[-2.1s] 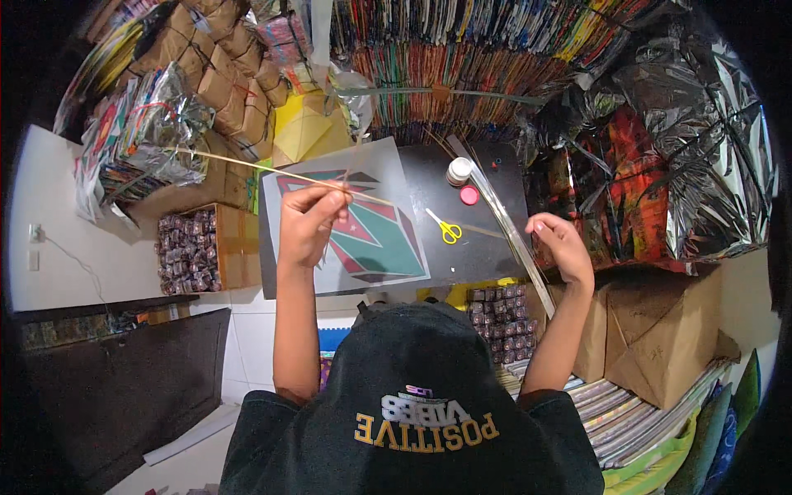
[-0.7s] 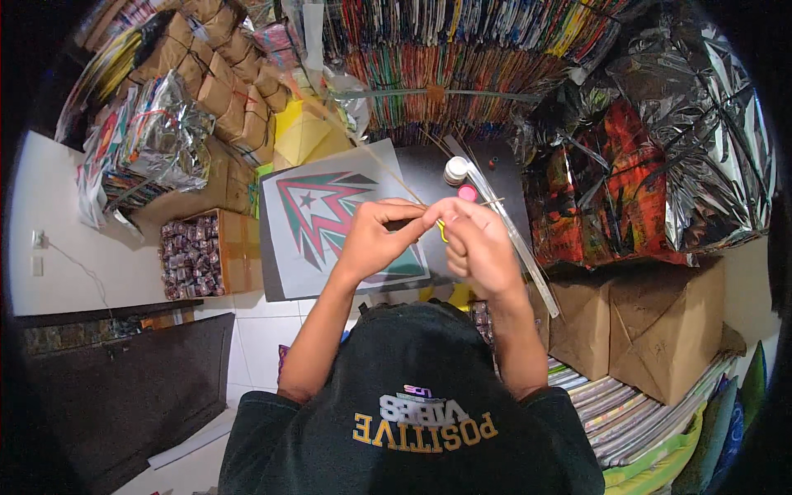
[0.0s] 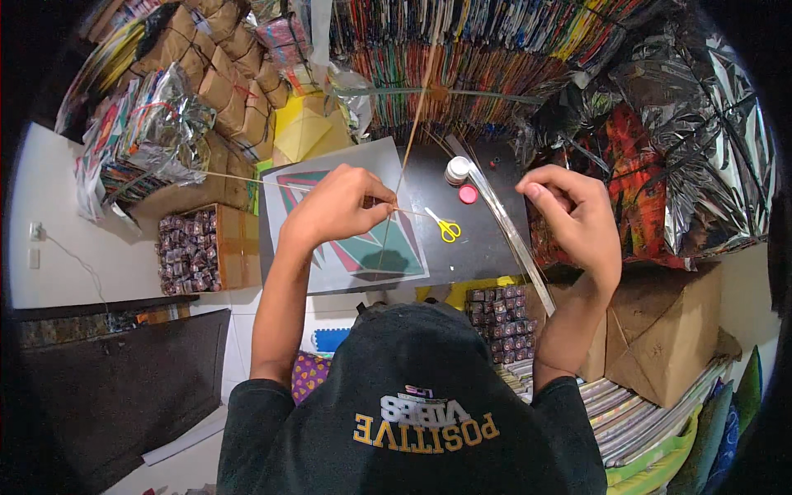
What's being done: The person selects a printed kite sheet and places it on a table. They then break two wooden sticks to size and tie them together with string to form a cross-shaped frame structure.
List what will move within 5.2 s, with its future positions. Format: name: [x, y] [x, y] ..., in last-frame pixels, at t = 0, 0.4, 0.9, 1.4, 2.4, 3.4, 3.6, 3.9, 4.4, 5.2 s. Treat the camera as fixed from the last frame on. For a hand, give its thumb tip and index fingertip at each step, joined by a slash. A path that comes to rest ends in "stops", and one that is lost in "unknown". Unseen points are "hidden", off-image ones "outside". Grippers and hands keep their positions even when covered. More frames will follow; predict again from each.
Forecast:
crossed wooden sticks: [395, 208] [369, 167] [359, 191] [380, 267] [386, 267] [394, 271] [395, 270] [393, 270] [390, 263] [379, 253]
thin red string: [510, 189] [513, 232] [547, 205] [532, 162] [483, 214] [459, 202] [450, 208] [447, 207] [446, 206] [488, 190]
left hand: [386, 206]/[391, 200] [364, 171]/[365, 166] [351, 200]/[356, 194] [369, 263]/[374, 263] [379, 266]/[380, 266] [385, 270]/[389, 270] [386, 271]/[390, 271] [386, 269]/[388, 268] [383, 262]/[383, 262] [371, 253]/[376, 252]
right hand: [534, 189]/[529, 188] [537, 235]/[531, 233] [593, 213]/[587, 208] [567, 131]/[562, 124] [497, 225]/[494, 206] [465, 202]/[460, 197] [458, 206]/[450, 202] [457, 207]/[448, 201] [453, 204]/[448, 200] [532, 208]/[506, 187]

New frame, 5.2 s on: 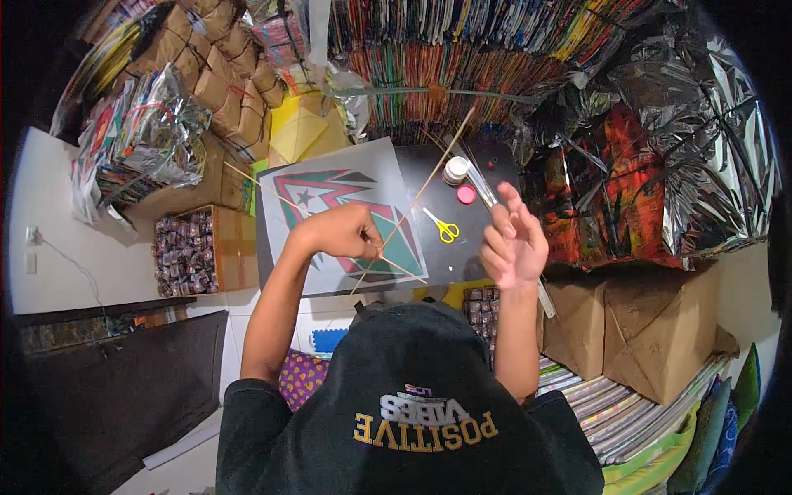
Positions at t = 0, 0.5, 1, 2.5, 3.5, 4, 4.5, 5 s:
crossed wooden sticks: [379, 255] [366, 245] [352, 226] [390, 216] [413, 218] [401, 199] [408, 194] [379, 220]
thin red string: [489, 192] [513, 167] [525, 180] [454, 212] [419, 211] [415, 222] [405, 223] [432, 226]
left hand: [371, 255]/[375, 254] [359, 245]/[364, 242] [344, 229]/[348, 226] [380, 215]/[383, 212] [406, 221]/[411, 213] [393, 204]/[396, 198] [399, 196]/[402, 190] [369, 221]/[370, 218]
right hand: [533, 211]/[507, 189] [621, 238]/[581, 185] [636, 271]/[619, 227] [476, 213]/[464, 215] [436, 225]/[427, 195] [436, 233]/[422, 226] [416, 249]/[403, 240] [459, 228]/[451, 228]

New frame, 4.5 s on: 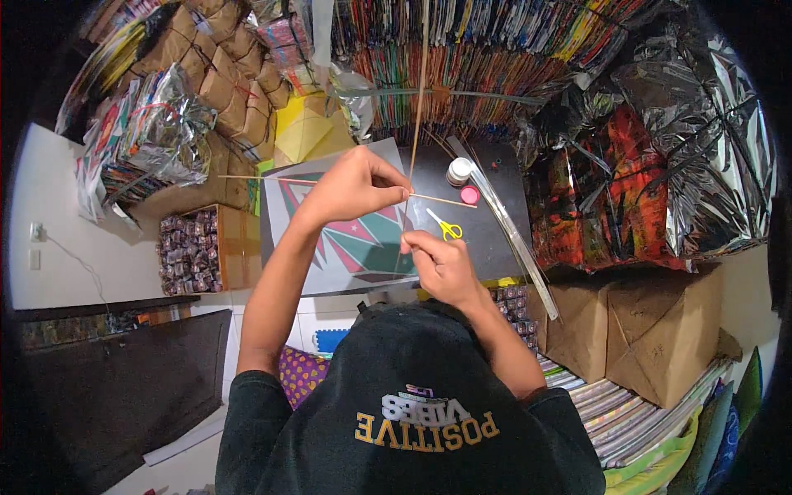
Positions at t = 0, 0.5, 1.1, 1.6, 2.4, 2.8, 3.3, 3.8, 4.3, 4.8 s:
crossed wooden sticks: [410, 194] [381, 221] [392, 259] [407, 231] [420, 198] [421, 203] [427, 199] [422, 199] [411, 195] [407, 208]
thin red string: [407, 223] [433, 226] [421, 227] [413, 228] [423, 203] [422, 206] [425, 203] [421, 202] [408, 212] [412, 212]
left hand: [401, 196]/[404, 191] [372, 221]/[373, 218] [386, 259]/[388, 258] [402, 232]/[407, 226] [412, 199]/[414, 190] [413, 205]/[415, 195] [420, 219]/[415, 207] [415, 202]/[419, 195] [404, 199]/[409, 193] [402, 214]/[404, 207]
right hand: [418, 249]/[405, 240] [460, 228]/[452, 228] [520, 211]/[516, 189] [436, 237]/[416, 226] [428, 210]/[421, 204] [428, 207]/[422, 205] [436, 205]/[429, 201] [430, 208]/[423, 202] [415, 224]/[404, 224] [425, 220]/[411, 226]

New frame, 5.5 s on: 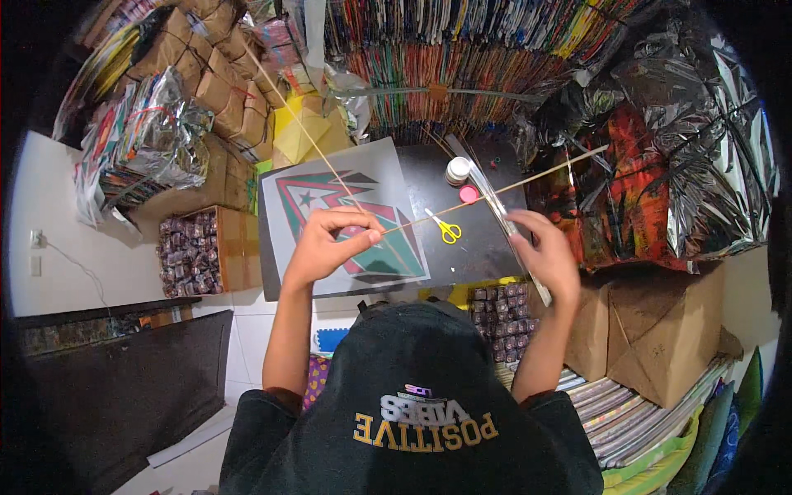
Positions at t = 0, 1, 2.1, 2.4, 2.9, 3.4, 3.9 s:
crossed wooden sticks: [380, 234] [422, 230] [413, 218] [405, 192] [438, 237] [347, 240] [393, 233]
thin red string: [476, 220] [422, 224] [412, 229] [409, 230] [439, 224] [490, 245] hidden
left hand: [377, 239]/[379, 233] [415, 237]/[420, 224] [398, 225]/[402, 219] [398, 198]/[401, 192] [423, 243]/[430, 232] [344, 243]/[345, 238] [384, 240]/[387, 234]
right hand: [516, 236]/[514, 218] [429, 225]/[415, 228] [467, 236]/[458, 205] [432, 253]/[411, 259] [454, 218]/[437, 227] [556, 254]/[548, 255] [495, 240]/[497, 209]

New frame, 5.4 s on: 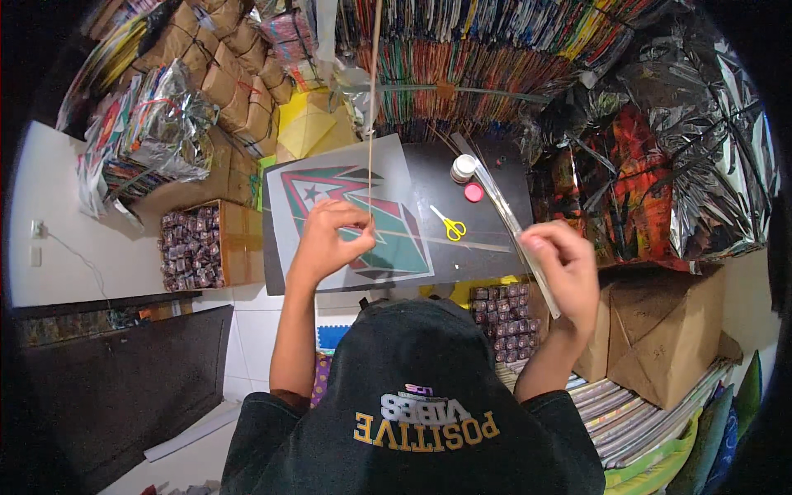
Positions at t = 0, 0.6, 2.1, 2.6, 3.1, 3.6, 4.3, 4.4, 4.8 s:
crossed wooden sticks: [371, 230] [412, 230] [365, 231] [418, 214] [415, 207] [424, 236] [377, 240] [391, 239] [404, 204]
thin red string: [483, 235] hidden [519, 221] [419, 219] [405, 238] [425, 230] [497, 238] [482, 237] [404, 229]
left hand: [366, 231]/[367, 227] [401, 236]/[404, 230] [361, 234]/[362, 232] [409, 219]/[414, 213] [406, 214]/[410, 206] [420, 244]/[421, 233] [372, 244]/[376, 239] [384, 243]/[388, 238] [396, 210]/[401, 205]
right hand: [533, 240]/[524, 239] [445, 247]/[436, 213] [560, 225]/[557, 223] [431, 244]/[422, 223] [410, 259]/[398, 263] [444, 229]/[425, 238] [543, 242]/[542, 233] [515, 248]/[513, 224] [415, 254]/[397, 253]

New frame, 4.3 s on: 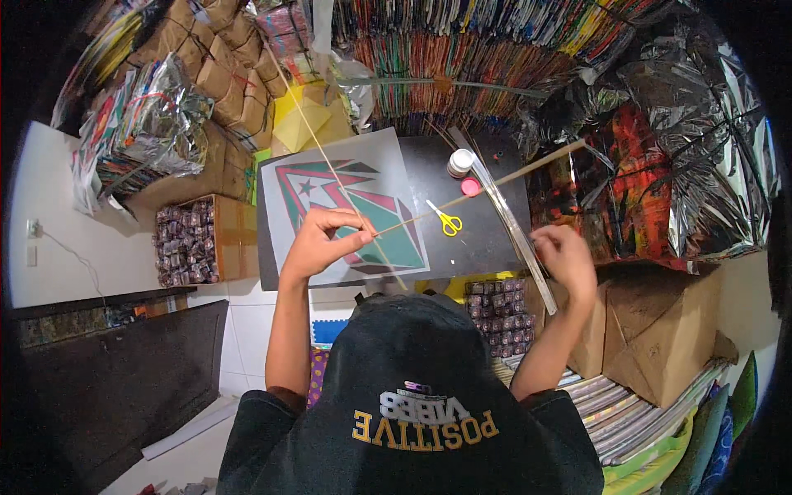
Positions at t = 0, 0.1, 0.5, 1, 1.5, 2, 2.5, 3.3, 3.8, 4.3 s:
crossed wooden sticks: [374, 235] [388, 234] [403, 199] [416, 230] [382, 226] [344, 220] [411, 207] [435, 238] [364, 235] [370, 206]
thin red string: [495, 235] [480, 233] [402, 225] [414, 224] [444, 208] [527, 211] [414, 207] [434, 221] [479, 227] hidden
left hand: [369, 239]/[373, 234] [381, 238]/[385, 233] [394, 205]/[399, 200] [412, 237]/[416, 226] [376, 231]/[378, 224] [342, 221]/[345, 219] [401, 209]/[406, 204] [426, 243]/[426, 236] [356, 238]/[358, 230] [364, 212]/[368, 207]
right hand: [542, 240]/[541, 230] [513, 246]/[512, 220] [413, 250]/[394, 249] [424, 220]/[405, 240] [505, 204]/[465, 200] [585, 219]/[574, 209] [438, 233]/[432, 205] [449, 216]/[428, 209] [518, 233]/[510, 236] [507, 236]/[505, 216]

